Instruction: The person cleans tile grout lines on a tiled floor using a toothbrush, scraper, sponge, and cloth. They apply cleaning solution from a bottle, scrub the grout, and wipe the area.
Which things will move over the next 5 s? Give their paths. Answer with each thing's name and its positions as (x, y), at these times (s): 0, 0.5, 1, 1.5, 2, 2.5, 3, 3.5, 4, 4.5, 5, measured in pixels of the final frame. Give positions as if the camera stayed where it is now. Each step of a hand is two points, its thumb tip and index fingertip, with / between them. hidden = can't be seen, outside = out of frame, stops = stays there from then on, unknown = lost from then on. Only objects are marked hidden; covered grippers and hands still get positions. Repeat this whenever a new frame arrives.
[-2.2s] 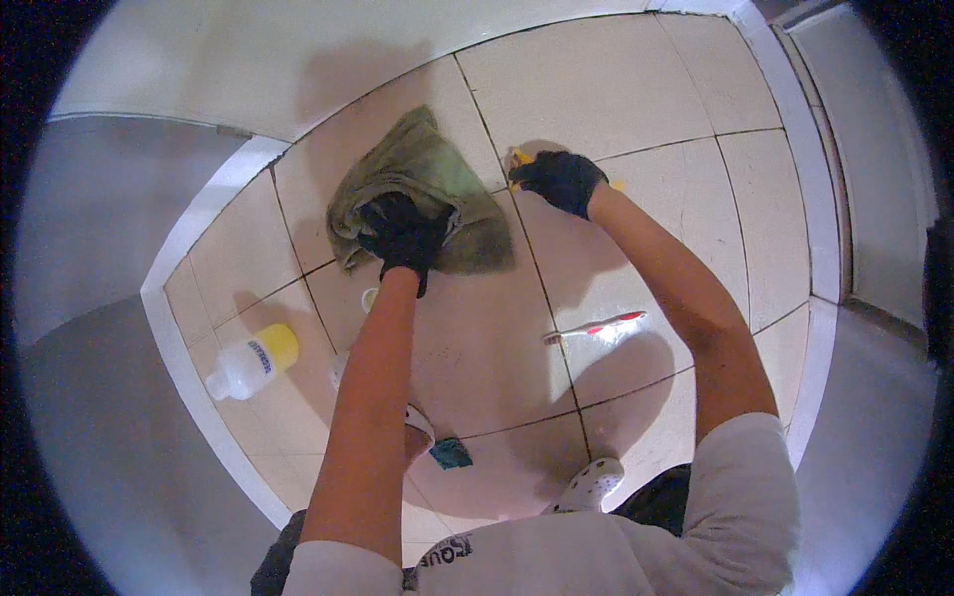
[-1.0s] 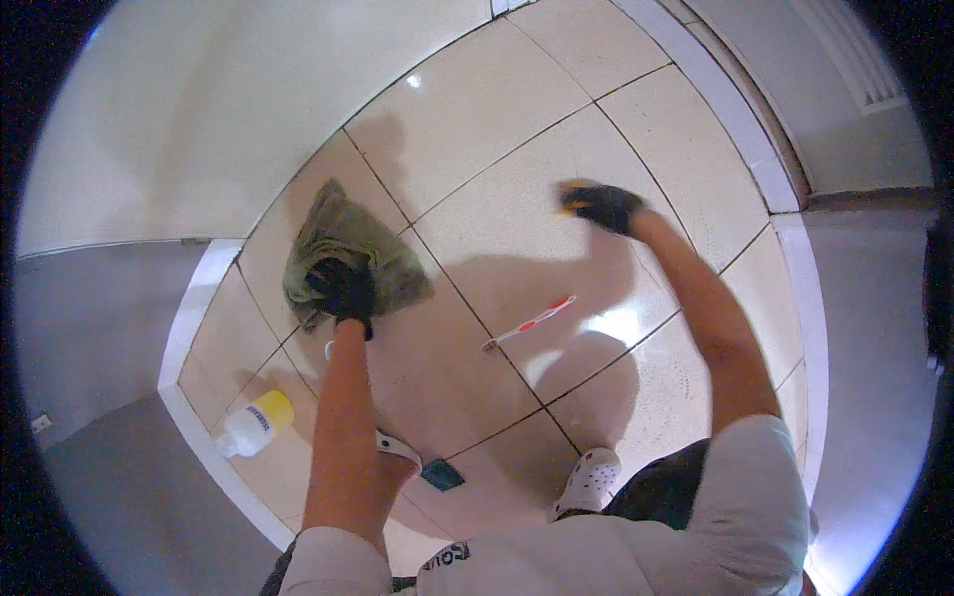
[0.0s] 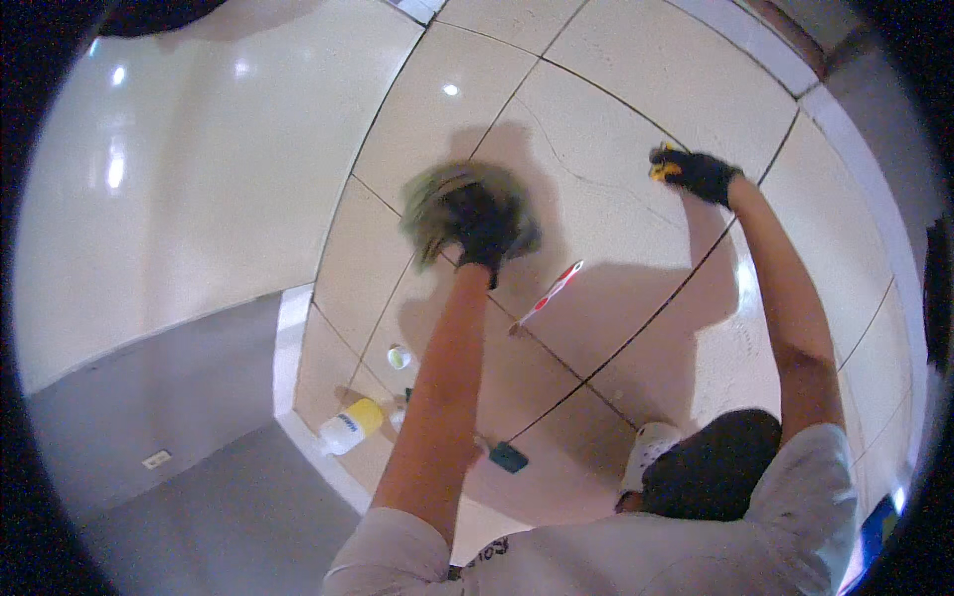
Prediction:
green cloth: (465, 212) (425, 274) (505, 245) (368, 334) stops
yellow scraper: (671, 167) (701, 227) (510, 419) (447, 479) (471, 451) (464, 451) (391, 449) (400, 460) (400, 460) (400, 460) (516, 455)
teal scouring pad: (508, 457) (508, 457) (508, 457) (508, 457) (508, 457) (508, 457) (508, 457) (621, 388) (519, 338) (483, 254) (477, 241)
small white bottle cap: (398, 358) (398, 358) (398, 358) (398, 358) (398, 358) (415, 350) (396, 334) (402, 349) (393, 358) stops
red and white toothbrush: (547, 297) (547, 297) (580, 314) (518, 397) (495, 426) stops
left hand: (511, 210)/(483, 185) (430, 289)/(401, 287) (514, 262)/(491, 232) (362, 332)/(351, 311) (434, 373)/(415, 336) (431, 359)/(413, 330) (410, 339)/(392, 318) (423, 356)/(395, 325) (456, 386)/(446, 350) (575, 417)/(593, 398) (585, 402)/(584, 399)
right hand: (662, 180)/(651, 162) (673, 200)/(672, 151) (605, 324)/(587, 300) (533, 415)/(521, 387) (598, 377)/(607, 347) (591, 381)/(599, 351) (530, 355)/(529, 330) (656, 374)/(658, 345) (541, 333)/(527, 317) (492, 250)/(487, 231) (478, 238)/(480, 221)

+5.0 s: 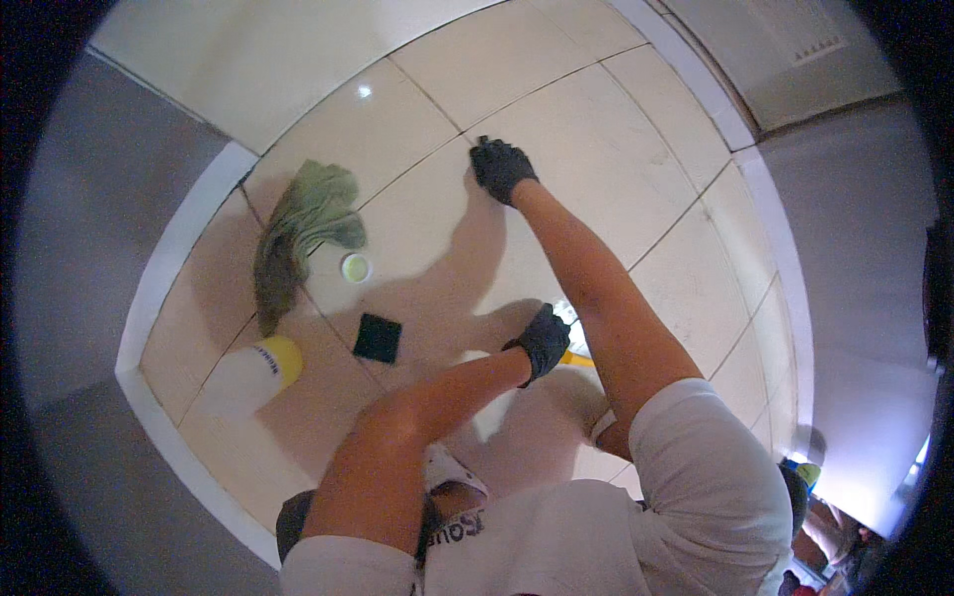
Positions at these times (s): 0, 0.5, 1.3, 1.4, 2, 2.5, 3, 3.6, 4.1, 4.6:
green cloth: (304, 232) (304, 232) (304, 232) (301, 222) (234, 221) (382, 459) (380, 437) stops
yellow scraper: (574, 358) (360, 395) (283, 473) stops
teal scouring pad: (492, 161) (473, 293) (500, 242) (554, 219) (483, 156) (488, 132) (494, 136) (487, 157) (396, 214) (310, 272)
small white bottle cap: (355, 268) (355, 268) (355, 268) (355, 268) (355, 268) (355, 268) hidden hidden (232, 395) (225, 385)
left hand: (559, 342)/(553, 342) (362, 422)/(349, 402) (279, 185)/(266, 149) (293, 222)/(277, 191) (202, 243)/(202, 228) (356, 451)/(346, 421) (374, 297)/(367, 259) (276, 462)/(252, 433) (255, 386)/(214, 380) (247, 375)/(220, 371)
right hand: (481, 163)/(482, 152) (466, 296)/(462, 277) (496, 248)/(490, 231) (542, 218)/(547, 213) (463, 158)/(463, 153) (473, 136)/(473, 122) (479, 142)/(476, 131) (470, 157)/(471, 145) (399, 216)/(387, 196) (329, 271)/(307, 262)

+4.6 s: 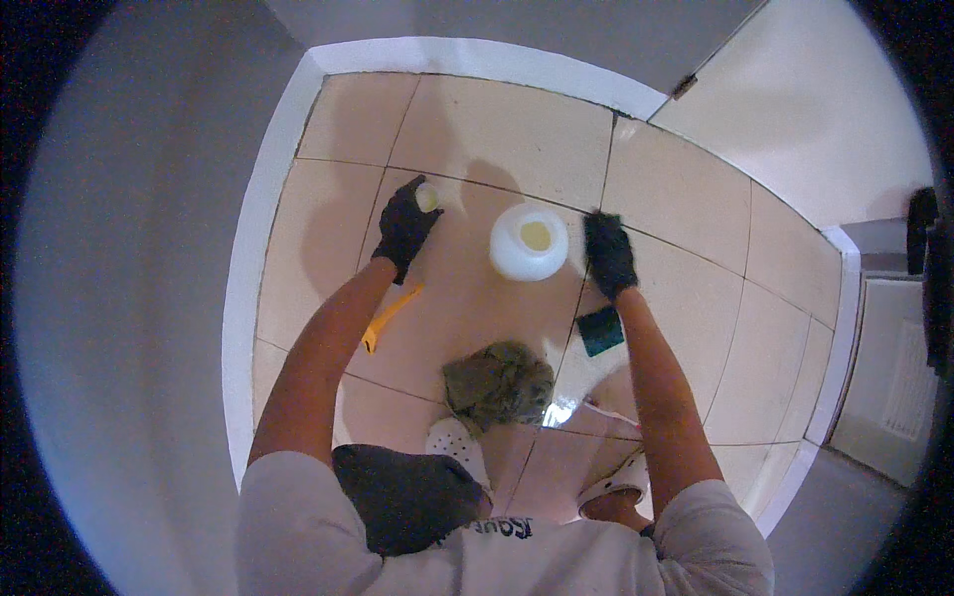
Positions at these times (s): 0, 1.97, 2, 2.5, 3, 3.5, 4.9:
teal scouring pad: (604, 232) (588, 248) (598, 249) (457, 190) (670, 240) (603, 171) (551, 131)
plastic bottle of yellow cleaner: (529, 241) (388, 274) (360, 282) (254, 300) stops
small white bottle cap: (428, 197) (336, 215) stops
left hand: (441, 213)/(421, 180) (366, 269)/(347, 232) (332, 269)/(311, 239) (232, 291)/(212, 284) (302, 261)/(259, 219) (453, 303)/(444, 226) (446, 299)/(442, 220)
right hand: (597, 243)/(591, 217) (582, 249)/(584, 232) (587, 250)/(588, 232) (447, 196)/(446, 179) (659, 232)/(659, 230) (594, 178)/(593, 161) (551, 139)/(547, 120)

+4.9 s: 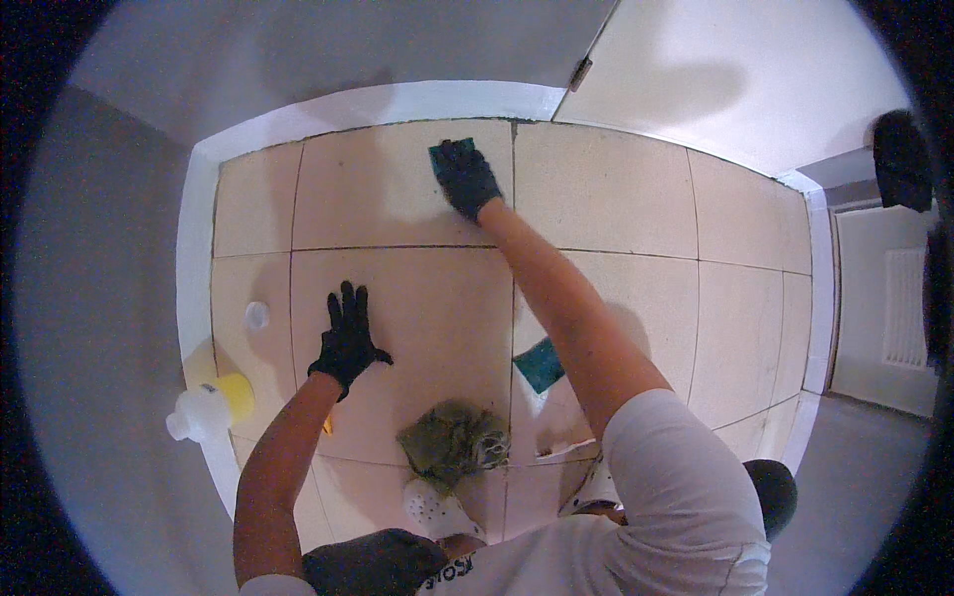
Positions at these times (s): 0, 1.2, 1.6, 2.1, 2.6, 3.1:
teal scouring pad: (453, 159) (592, 262) (656, 268) (604, 260) (590, 256) (467, 259)
left hand: (388, 364)/(361, 288) (401, 348)/(374, 274) (392, 377)/(368, 306) (382, 379)/(363, 310) unknown
right hand: (455, 168)/(445, 148) (583, 258)/(585, 244) (643, 264)/(647, 243) (592, 265)/(589, 247) (575, 255)/(577, 253) (452, 281)/(451, 253)

